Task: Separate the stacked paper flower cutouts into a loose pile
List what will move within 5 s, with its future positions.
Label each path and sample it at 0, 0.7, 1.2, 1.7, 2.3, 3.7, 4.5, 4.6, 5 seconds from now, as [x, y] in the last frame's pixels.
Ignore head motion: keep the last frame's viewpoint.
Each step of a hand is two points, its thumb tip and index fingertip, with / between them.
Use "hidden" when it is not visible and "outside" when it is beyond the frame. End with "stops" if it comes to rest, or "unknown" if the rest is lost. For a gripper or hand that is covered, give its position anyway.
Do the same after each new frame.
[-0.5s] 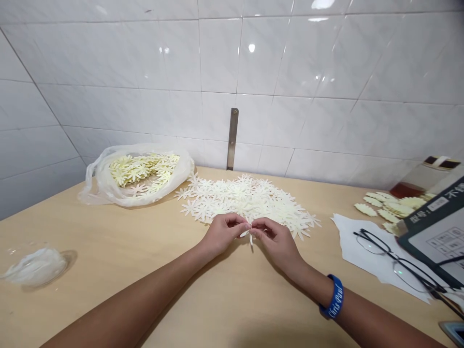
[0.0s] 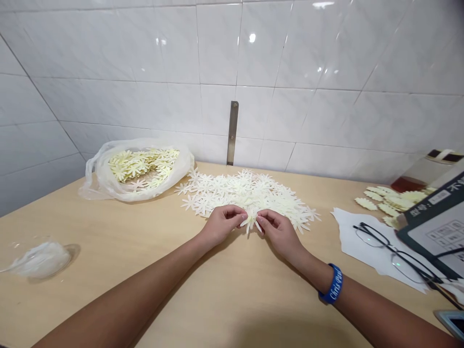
pale paper flower stack: [251, 219] [250, 226] [247, 222] [251, 217] [239, 207] [249, 222] [250, 223] [250, 224] [254, 218]
left hand: [248, 216]/[247, 220] [245, 220]/[254, 222] [240, 219]/[250, 222] [247, 218]/[247, 222] [237, 205]/[237, 210] [248, 217]/[245, 224] [251, 224]/[254, 218] [252, 223]/[255, 215] [250, 215]/[251, 217]
right hand: [257, 217]/[258, 225] [251, 222]/[250, 226] [254, 218]/[251, 227] [254, 219]/[257, 232] [279, 202]/[288, 189] [252, 217]/[253, 223] [252, 224]/[251, 224] [253, 223]/[252, 224] [256, 217]/[257, 221]

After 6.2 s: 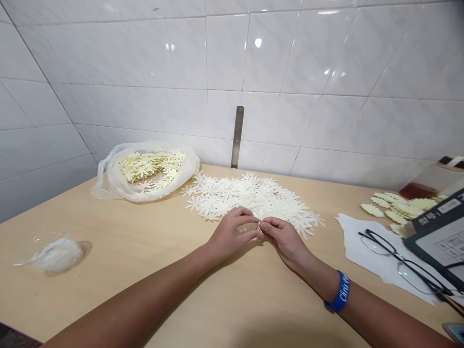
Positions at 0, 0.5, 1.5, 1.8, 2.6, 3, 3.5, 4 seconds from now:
pale paper flower stack: [260, 230] [255, 223] [254, 226] [258, 225] [255, 217] [258, 220] [257, 222] [259, 217]
left hand: [259, 231]/[262, 226] [252, 223]/[256, 226] [252, 223]/[254, 213] [257, 225]/[261, 226] [228, 195]/[227, 193] [254, 221]/[260, 219] [254, 220]/[256, 221] [247, 207]/[244, 209]

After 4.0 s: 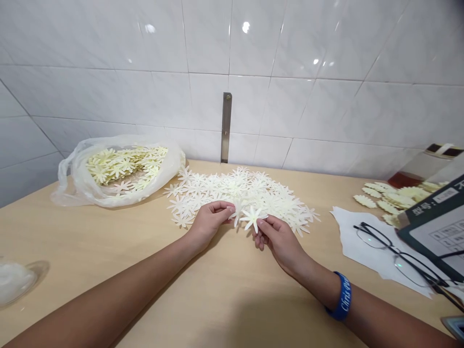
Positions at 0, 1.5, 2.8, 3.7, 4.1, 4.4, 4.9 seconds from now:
pale paper flower stack: [252, 218] [251, 226] [250, 229] [247, 219] [244, 214] [248, 225] [252, 238]
left hand: [237, 209]/[235, 211] [252, 226]/[243, 220] [252, 233]/[255, 228] [241, 211]/[235, 220] [243, 215]/[241, 214] [247, 221]/[241, 228] [257, 241]/[252, 242]
right hand: [258, 218]/[258, 232] [257, 225]/[252, 235] [250, 226]/[254, 240] [255, 221]/[257, 233] [262, 215]/[261, 224] [265, 220]/[260, 225] [263, 223]/[262, 226]

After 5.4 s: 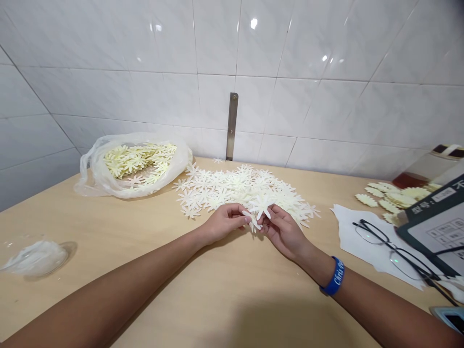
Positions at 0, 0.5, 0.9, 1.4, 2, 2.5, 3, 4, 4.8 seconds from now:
pale paper flower stack: [253, 221] [259, 215] [257, 219] [249, 217] [249, 222] [248, 229] [239, 212] [231, 204] [243, 204]
white paper flower cutout: [262, 208] [270, 200] [266, 203] [266, 203] [263, 206] [259, 208] [270, 201] hidden hidden
left hand: [254, 219]/[249, 220] [235, 199]/[233, 192] [253, 222]/[257, 215] [248, 216]/[249, 217] [253, 213]/[244, 222] [255, 220]/[249, 223] [241, 204]/[239, 201] [231, 199]/[234, 196] [241, 202]/[239, 206]
right hand: [266, 210]/[265, 216] [273, 206]/[276, 208] [271, 207]/[272, 212] [270, 209]/[268, 213] [267, 211]/[264, 214] [264, 211]/[260, 217] [274, 204]/[274, 210] [265, 207]/[264, 215] [273, 203]/[273, 193]

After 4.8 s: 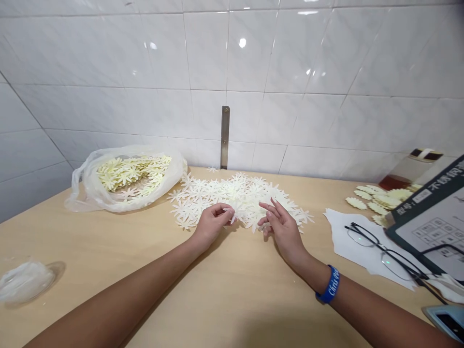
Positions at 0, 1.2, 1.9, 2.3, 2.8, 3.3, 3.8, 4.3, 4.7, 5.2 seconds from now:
pale yellow paper flower stack: hidden hidden hidden hidden hidden hidden [201, 210] [254, 220] stops
bunch of yellow paper flowers: hidden hidden [128, 168] [103, 155] [134, 227] [117, 230] stops
left hand: [236, 212]/[235, 216] [173, 169]/[178, 168] [121, 174]/[125, 164] [98, 162]/[107, 152] [136, 237]/[143, 218] [126, 218]/[133, 219] [198, 201]/[198, 200] [248, 221]/[250, 225] [247, 221]/[245, 231] [245, 219]/[245, 231]
right hand: [267, 211]/[268, 201] [256, 234]/[250, 225] unknown

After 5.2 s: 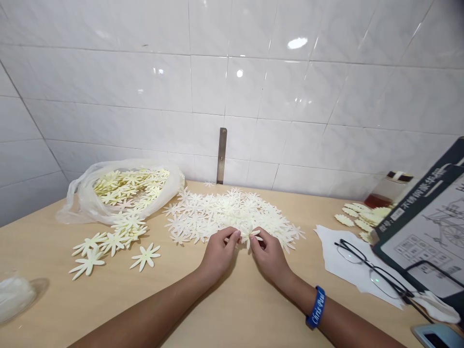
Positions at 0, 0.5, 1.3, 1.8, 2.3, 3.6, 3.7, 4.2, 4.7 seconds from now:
left hand: [238, 232]/[238, 245] [239, 232]/[232, 245] [239, 229]/[228, 246] [242, 233]/[243, 234] [244, 237]/[242, 231] [241, 234]/[243, 236] [235, 226]/[235, 230] [228, 223]/[234, 222] [244, 240]/[248, 233]
right hand: [248, 236]/[250, 246] [248, 237]/[250, 247] [247, 236]/[252, 247] [244, 239]/[257, 250] [243, 241]/[246, 244] [245, 237]/[251, 258] [246, 236]/[251, 256] [246, 236]/[247, 252] [245, 236]/[247, 252]

